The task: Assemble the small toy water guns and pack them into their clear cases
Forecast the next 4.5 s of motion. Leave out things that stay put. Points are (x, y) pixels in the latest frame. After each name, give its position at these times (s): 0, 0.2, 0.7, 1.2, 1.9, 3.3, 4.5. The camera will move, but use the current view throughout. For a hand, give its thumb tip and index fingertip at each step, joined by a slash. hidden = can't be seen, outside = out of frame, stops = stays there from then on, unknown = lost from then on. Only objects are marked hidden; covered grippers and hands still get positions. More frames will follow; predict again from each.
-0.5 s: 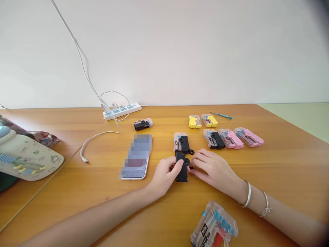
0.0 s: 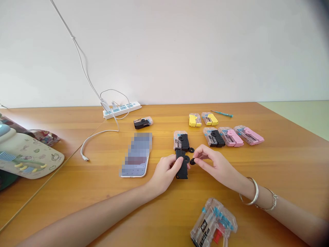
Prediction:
black plastic water gun shell: (182, 165) (184, 168) (185, 170) (185, 170) (195, 176) (190, 165) (211, 144)
small black round cap: (193, 162) (190, 164) (190, 165) (191, 165) (202, 182) (195, 171) hidden
small black round cap: (191, 150) (191, 150) (191, 150) (191, 150) (194, 155) (195, 159) hidden
left hand: (184, 157)/(188, 171) (186, 160)/(190, 173) (188, 168)/(187, 178) (187, 167)/(187, 175) (198, 183)/(201, 181) (191, 171)/(196, 170) (215, 242)/(218, 187)
right hand: (195, 159)/(194, 161) (193, 160)/(193, 162) (191, 163)/(192, 167) (196, 156)/(195, 159) (198, 154)/(194, 158) (196, 163)/(193, 162) (210, 138)/(203, 141)

